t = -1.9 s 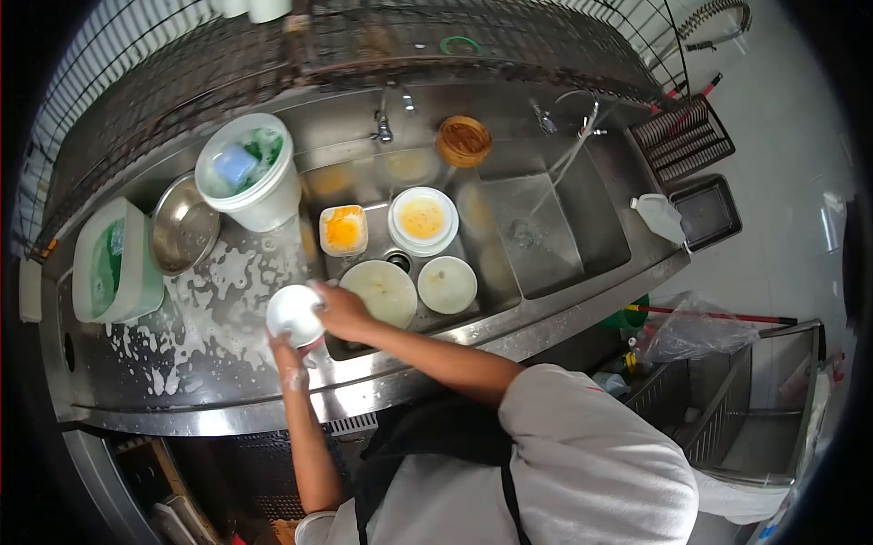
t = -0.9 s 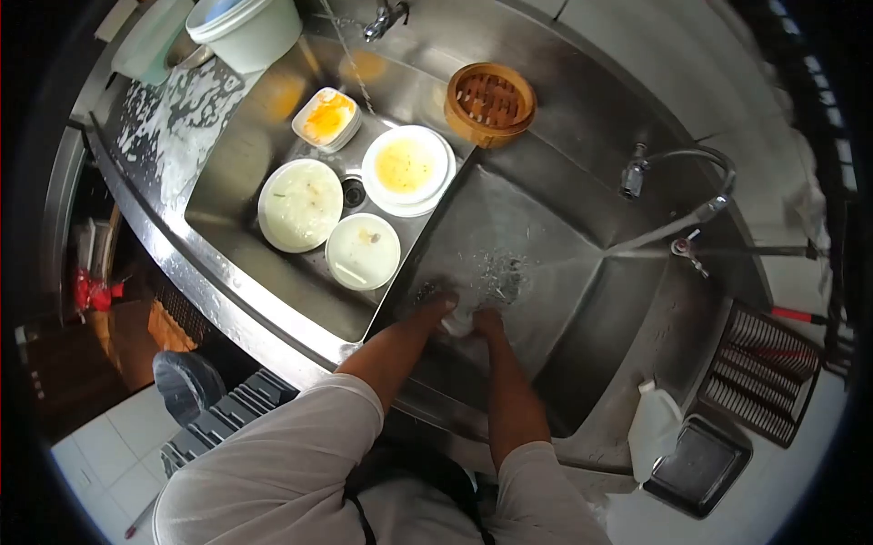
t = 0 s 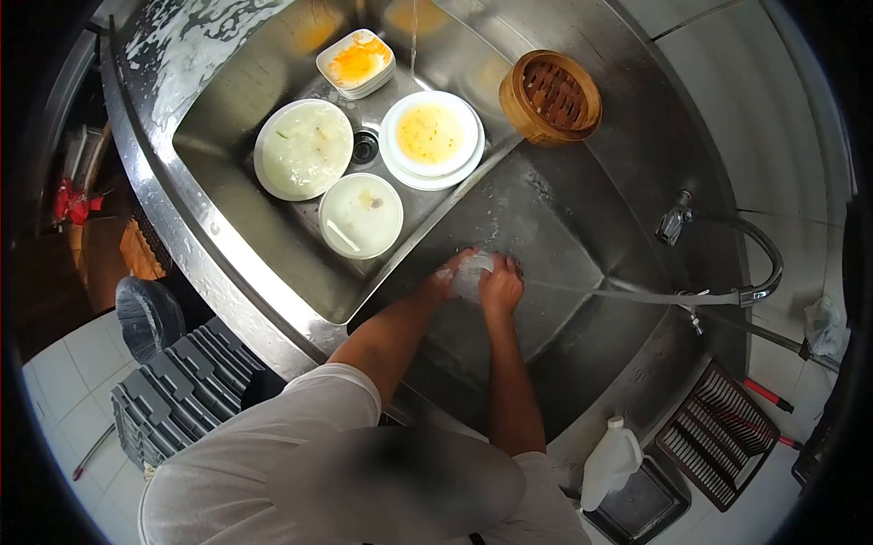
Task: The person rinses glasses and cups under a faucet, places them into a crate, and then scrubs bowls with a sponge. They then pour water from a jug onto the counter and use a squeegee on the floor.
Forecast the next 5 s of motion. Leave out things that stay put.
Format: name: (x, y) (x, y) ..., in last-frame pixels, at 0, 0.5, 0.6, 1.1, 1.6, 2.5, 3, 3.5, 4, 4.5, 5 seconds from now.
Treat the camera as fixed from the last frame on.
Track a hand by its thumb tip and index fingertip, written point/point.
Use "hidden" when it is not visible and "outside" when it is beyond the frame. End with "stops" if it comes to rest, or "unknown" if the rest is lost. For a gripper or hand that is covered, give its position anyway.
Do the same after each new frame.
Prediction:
stack of small white bowls: (473, 277) (463, 284) (462, 289) (485, 267) (499, 265) (472, 278) (478, 278) (468, 307) (529, 268) (475, 278) (457, 315)
left hand: (473, 250)/(484, 258) (468, 256)/(480, 264) (469, 256)/(479, 264) (472, 238)/(478, 247) (494, 241)/(496, 242) (474, 251)/(484, 265) (481, 247)/(491, 261) (467, 275)/(462, 281) (542, 269)/(525, 235) (485, 251)/(448, 243) (452, 313)/(445, 297)
right hand: (490, 270)/(498, 257) (478, 286)/(485, 277) (478, 290)/(486, 281) (515, 324)/(520, 323) (522, 278)/(534, 265) (486, 273)/(489, 270) (490, 290)/(499, 277) (476, 301)/(470, 300) (540, 289)/(533, 267) (485, 281)/(479, 275) (464, 313)/(459, 311)

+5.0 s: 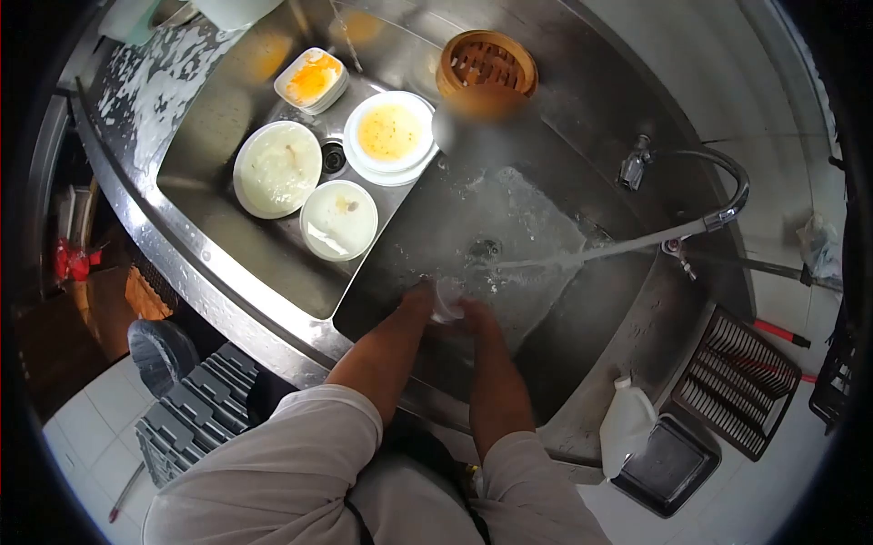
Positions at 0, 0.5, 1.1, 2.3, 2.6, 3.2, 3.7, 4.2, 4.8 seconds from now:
stack of small white bowls: (447, 300) (464, 236) (538, 219) (222, 194) (141, 150) hidden hidden hidden hidden
left hand: (443, 298)/(435, 285) (442, 210)/(469, 218) (503, 155)/(550, 166) (161, 153)/(199, 152) (84, 123)/(112, 114) unknown
right hand: (453, 296)/(450, 295) (482, 261)/(486, 240) (568, 294)/(584, 278) (175, 196)/(155, 169) (99, 146)/(86, 112) unknown

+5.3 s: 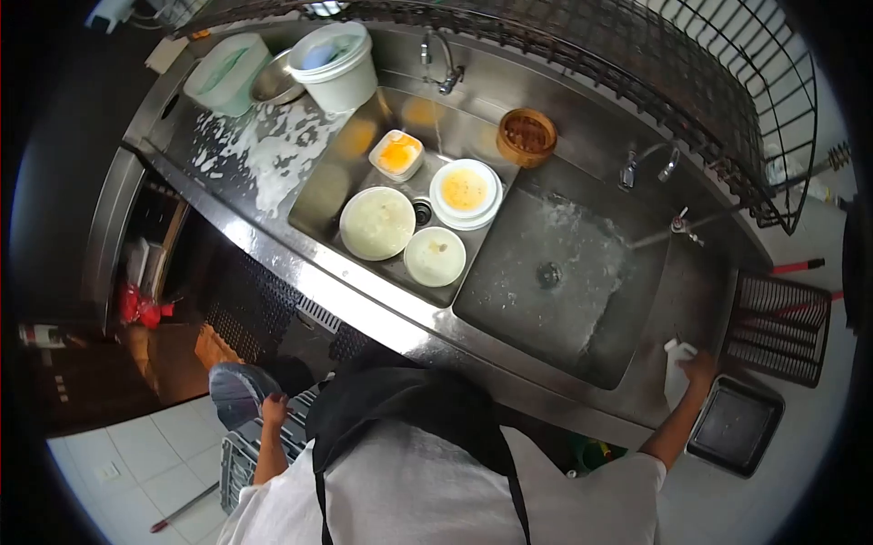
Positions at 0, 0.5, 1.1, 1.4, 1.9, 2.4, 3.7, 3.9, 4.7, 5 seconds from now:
cut-open white plastic jug: (679, 373) (603, 296) (528, 290) (539, 316) (515, 298) (508, 279) (374, 170) (484, 263) (508, 253) (456, 211)
steel strainer bowl: (277, 80) (277, 80) (277, 80) (277, 80) (277, 80) (277, 80) (277, 80) (277, 75) (311, 153) (388, 160)
left hand: (284, 396)/(284, 395) (290, 387)/(290, 384) (291, 409)/(292, 408) (295, 418)/(296, 416) (289, 397)/(284, 394) (284, 236)/(268, 221) (278, 126)/(275, 126) (268, 98)/(280, 107) (266, 170)/(267, 169) (370, 142)/(376, 124)
right hand: (681, 363)/(698, 354) (603, 321)/(603, 311) (551, 302)/(559, 312) (554, 325)/(569, 324) (531, 306)/(531, 311) (552, 310)/(551, 313) (427, 198)/(438, 223) (509, 287)/(514, 310) (537, 288)/(533, 294) (524, 236)/(523, 255)

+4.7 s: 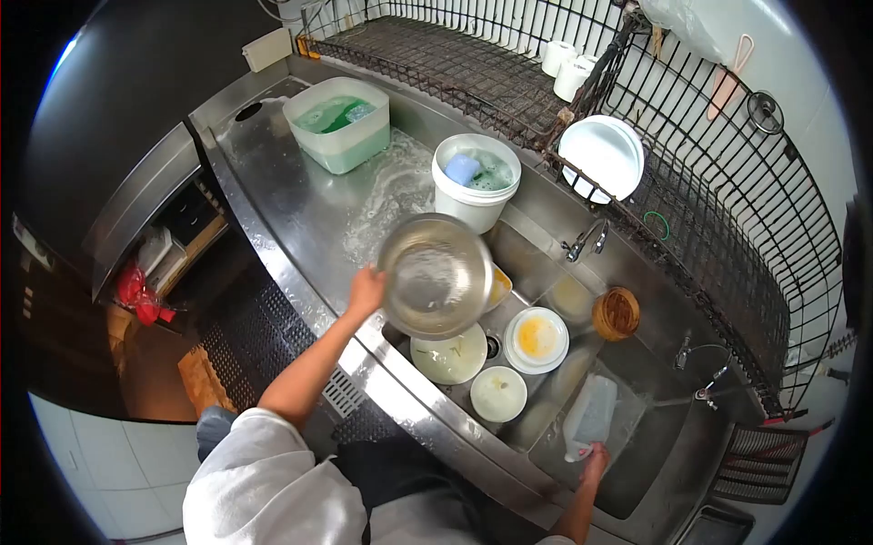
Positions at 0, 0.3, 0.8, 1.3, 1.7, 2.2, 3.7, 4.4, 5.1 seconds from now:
cut-open white plastic jug: (591, 417) (600, 402) (656, 399) (598, 467) (579, 438) (579, 438) (559, 431) (574, 439) (459, 348)
steel strainer bowl: (435, 275) (518, 317) (525, 303) (556, 281) (444, 268) (431, 306) (392, 324) (354, 331) (298, 306)
left hand: (384, 274)/(380, 271) (511, 297)/(521, 281) (544, 323)/(551, 316) (546, 306)/(581, 302) (397, 274)/(412, 242) (382, 324)/(381, 298) (352, 357)/(347, 345) (316, 365)/(319, 359) (273, 341)/(276, 337)
right hand: (595, 442)/(590, 446) (621, 415)/(615, 428) (643, 384)/(647, 400) (592, 475)/(600, 476) (652, 394)/(648, 401) (676, 358)/(676, 360) (554, 446)/(550, 453) (585, 450)/(582, 451) (518, 338)/(517, 351)

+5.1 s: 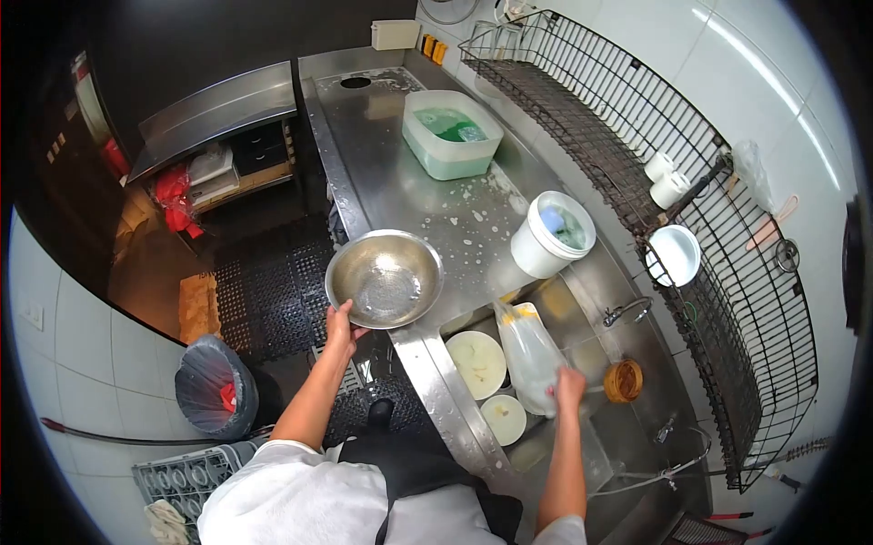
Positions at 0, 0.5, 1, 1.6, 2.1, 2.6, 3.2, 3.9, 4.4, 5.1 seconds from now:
cut-open white plastic jug: (531, 358) (551, 347) (559, 495) (559, 472) (619, 407) (556, 380) (561, 323) (544, 484) (570, 482) (541, 288)
steel strainer bowl: (385, 279) (310, 287) (232, 358) (220, 394) (232, 372) (200, 385) (202, 381) (214, 401) (208, 403) (210, 408)
left hand: (349, 301)/(348, 298) (286, 324)/(293, 321) (229, 392)/(230, 386) (219, 429)/(219, 421) (232, 412)/(234, 404) (212, 426)/(213, 417) (214, 424)/(215, 414) (221, 440)/(223, 427) (221, 441)/(223, 429) (227, 446)/(226, 434)
right hand: (562, 369)/(556, 379) (587, 353)/(589, 364) (555, 502)/(562, 509) (559, 484)/(554, 483) (632, 405)/(624, 412) (564, 389)/(558, 391) (591, 335)/(585, 342) (535, 484)/(539, 489) (576, 488)/(571, 487) (582, 267)/(573, 277)

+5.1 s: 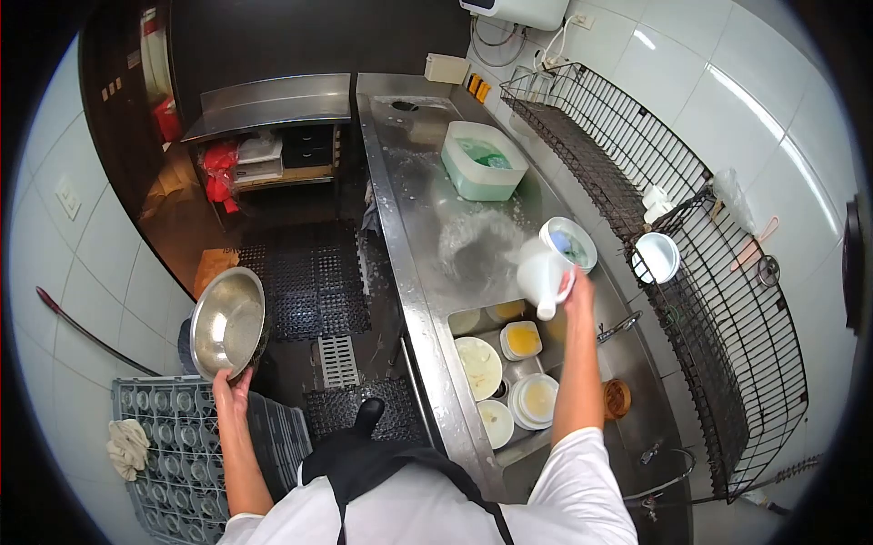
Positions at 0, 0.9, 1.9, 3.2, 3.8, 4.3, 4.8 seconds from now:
cut-open white plastic jug: (542, 277) (530, 497) (537, 421) (549, 470) hidden hidden hidden
steel strainer bowl: (228, 324) (256, 318) (307, 289) (516, 215) stops
left hand: (228, 368)/(231, 360) (250, 365)/(252, 354) (292, 324)/(294, 319) (481, 236)/(483, 238) (339, 294)/(341, 295) (169, 359)/(157, 356) (104, 338)/(95, 358)
right hand: (578, 266)/(570, 273) (526, 507)/(529, 515) (555, 440)/(549, 451) (519, 489)/(521, 495) (562, 432)/(563, 431) (419, 370)/(420, 366) (357, 284)/(360, 283)

